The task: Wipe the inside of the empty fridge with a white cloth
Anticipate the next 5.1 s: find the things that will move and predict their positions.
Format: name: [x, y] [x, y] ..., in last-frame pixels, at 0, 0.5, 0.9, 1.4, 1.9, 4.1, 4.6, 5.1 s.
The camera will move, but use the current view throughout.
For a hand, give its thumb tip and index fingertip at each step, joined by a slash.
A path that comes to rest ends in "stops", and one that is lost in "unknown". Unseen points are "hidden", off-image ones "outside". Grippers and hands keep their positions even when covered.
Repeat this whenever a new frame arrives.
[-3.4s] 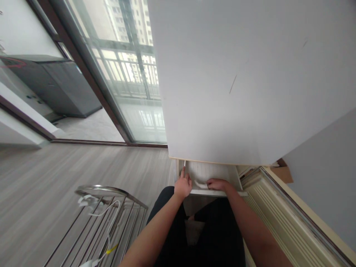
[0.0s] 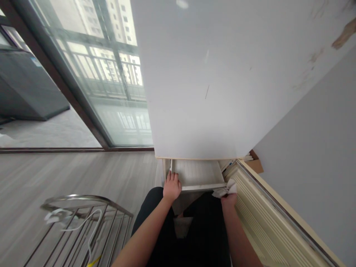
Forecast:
white cloth: [179, 195] [186, 193] [192, 190] [198, 186] [207, 182] [206, 181] hidden hidden

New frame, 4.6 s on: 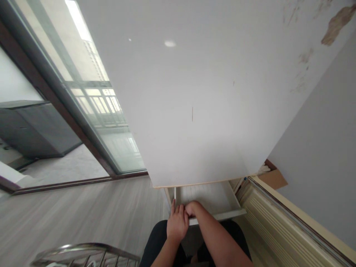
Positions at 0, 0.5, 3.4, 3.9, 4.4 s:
white fridge drawer: [208, 201] [205, 201] hidden [201, 189] [201, 189]
left hand: [183, 212]/[185, 210] [183, 211]/[185, 208] [179, 252]/[186, 230] [195, 263]/[194, 242] [205, 266]/outside

